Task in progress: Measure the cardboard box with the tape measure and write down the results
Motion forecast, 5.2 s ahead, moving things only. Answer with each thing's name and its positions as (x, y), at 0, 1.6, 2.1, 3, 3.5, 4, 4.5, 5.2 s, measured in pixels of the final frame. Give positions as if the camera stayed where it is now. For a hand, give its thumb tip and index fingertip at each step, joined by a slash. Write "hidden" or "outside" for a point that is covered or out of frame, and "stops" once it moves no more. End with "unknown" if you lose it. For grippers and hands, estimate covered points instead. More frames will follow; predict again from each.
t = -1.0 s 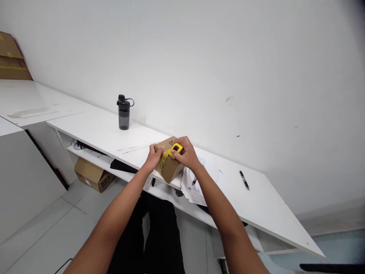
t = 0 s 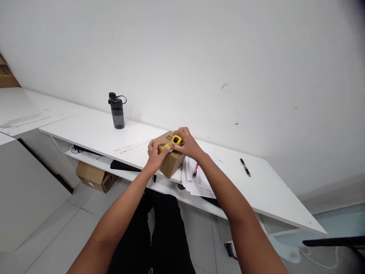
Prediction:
small cardboard box with yellow tape: (169, 156) hidden hidden (170, 153) (161, 154) (145, 161) (156, 150) (159, 147)
yellow tape measure: (177, 140) (185, 131) (170, 141) (197, 131) (183, 144) (145, 138) (145, 131) (149, 125)
right hand: (174, 145)/(172, 136) (183, 133)/(182, 125) (168, 144)/(165, 135) (192, 130)/(200, 121) (187, 135)/(185, 139) (142, 144)/(144, 131) (145, 134)/(142, 126) (145, 121)/(147, 121)

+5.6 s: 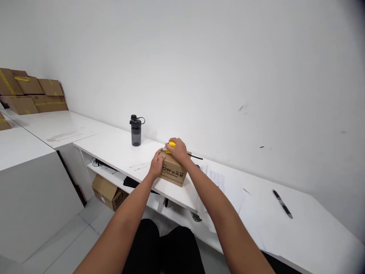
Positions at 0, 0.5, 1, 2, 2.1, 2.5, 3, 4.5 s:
small cardboard box with yellow tape: (173, 167) (176, 162) (173, 166) (174, 160) stops
yellow tape measure: (171, 145) (203, 158) (168, 145) (174, 140) (175, 141) (182, 141) (181, 142) (178, 141)
red pen: (216, 194) (216, 194) (216, 194) (219, 183) (238, 187) (232, 190) (237, 197) (236, 195)
left hand: (163, 156)/(162, 149) (164, 154)/(164, 148) (163, 155)/(161, 148) (183, 143)/(172, 134) (183, 144)/(172, 134) (187, 148)/(183, 135) (185, 148)/(180, 134) (183, 146)/(177, 136)
right hand: (168, 143)/(169, 142) (198, 153)/(200, 152) (165, 148)/(169, 141) (224, 189)/(218, 183) (228, 186)/(225, 183) (225, 181)/(215, 184) (223, 185)/(218, 192) (220, 189)/(225, 200)

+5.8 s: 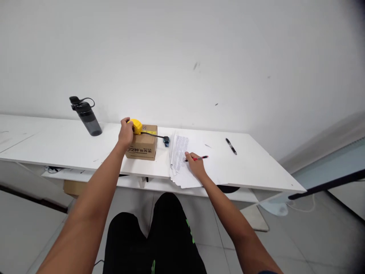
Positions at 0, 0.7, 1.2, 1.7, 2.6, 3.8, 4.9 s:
small cardboard box with yellow tape: (143, 143) (143, 143) (136, 145) (144, 149) (157, 155) stops
yellow tape measure: (136, 126) (140, 135) (137, 140) (140, 136) (159, 142) (135, 134) (143, 134)
red pen: (196, 158) (189, 159) (185, 159) stops
left hand: (131, 122)/(130, 119) (138, 128)/(137, 132) unknown
right hand: (187, 153)/(188, 162) (141, 136)/(144, 123) (132, 133)/(135, 137) (140, 126)/(142, 131) (154, 145)/(153, 127) (131, 139)/(128, 122) (139, 139)/(138, 123)

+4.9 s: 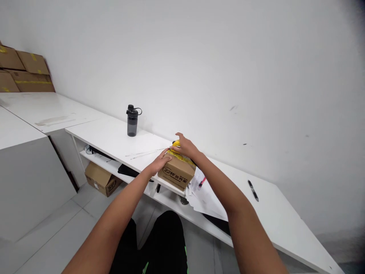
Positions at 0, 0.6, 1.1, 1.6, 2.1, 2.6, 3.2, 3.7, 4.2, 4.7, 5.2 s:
small cardboard box with yellow tape: (177, 168) (180, 165) (180, 166) (178, 169) (174, 165) (173, 167) (175, 163) (174, 164) (174, 164) (167, 166) (159, 168)
yellow tape measure: (177, 145) (212, 160) (193, 148) (173, 142) (173, 145) (170, 147) (200, 157) (168, 144) (176, 143) (173, 144) (160, 144)
right hand: (172, 147)/(175, 135) (205, 162)/(213, 150) (186, 149)/(191, 137) (170, 139)/(180, 128) (168, 144)/(175, 132) (168, 150)/(168, 134) (194, 159)/(200, 144) (164, 141)/(167, 133) (182, 133)/(182, 135) (177, 133)/(176, 136) (158, 137)/(166, 130)

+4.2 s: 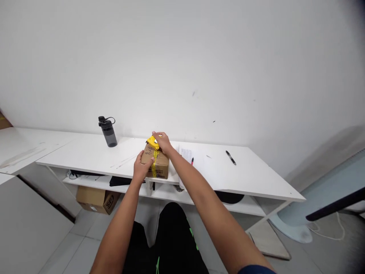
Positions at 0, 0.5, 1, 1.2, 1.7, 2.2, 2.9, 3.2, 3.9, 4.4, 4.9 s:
small cardboard box with yellow tape: (156, 161) (149, 165) (143, 171) (145, 169) (145, 171) (144, 169) (144, 172) (144, 169) (144, 170) (144, 168) (144, 166)
yellow tape measure: (153, 142) (149, 144) (137, 148) (134, 149) (136, 149) (165, 153) (141, 150) (130, 148) (136, 150) (139, 146) (136, 148)
left hand: (153, 159)/(144, 152) (134, 171)/(130, 163) (136, 160)/(130, 153) (136, 159)/(130, 151) (136, 160)/(133, 151) (134, 160)/(133, 152) (135, 160)/(133, 153) (133, 159)/(127, 152) (133, 162)/(129, 154) (135, 159)/(131, 152) (136, 158)/(130, 152)
right hand: (154, 132)/(156, 133) (149, 133)/(150, 136) (133, 142)/(140, 133) (127, 148)/(131, 135) (131, 148)/(134, 136) (158, 154)/(163, 143) (136, 148)/(139, 141) (126, 146)/(130, 143) (134, 139)/(139, 139) (137, 136)/(140, 137) unknown

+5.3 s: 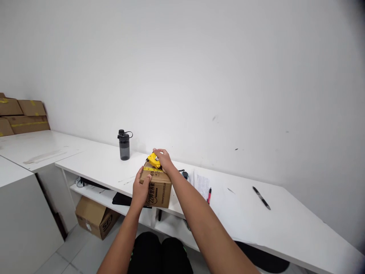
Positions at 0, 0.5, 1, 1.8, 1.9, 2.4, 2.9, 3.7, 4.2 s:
small cardboard box with yellow tape: (156, 186) (154, 188) (158, 189) (155, 189) (155, 189) (155, 179) (161, 180) (162, 178) (160, 181)
yellow tape measure: (149, 165) (146, 167) (153, 165) (155, 165) (150, 165) (142, 162) (155, 156) (193, 171) (160, 159)
left hand: (150, 174)/(144, 167) (147, 182)/(131, 171) (148, 176)/(144, 166) (146, 175)/(144, 169) (144, 175)/(142, 169) (147, 173)/(137, 167) (153, 172)/(140, 166) (153, 165)/(151, 159) (153, 165)/(150, 159)

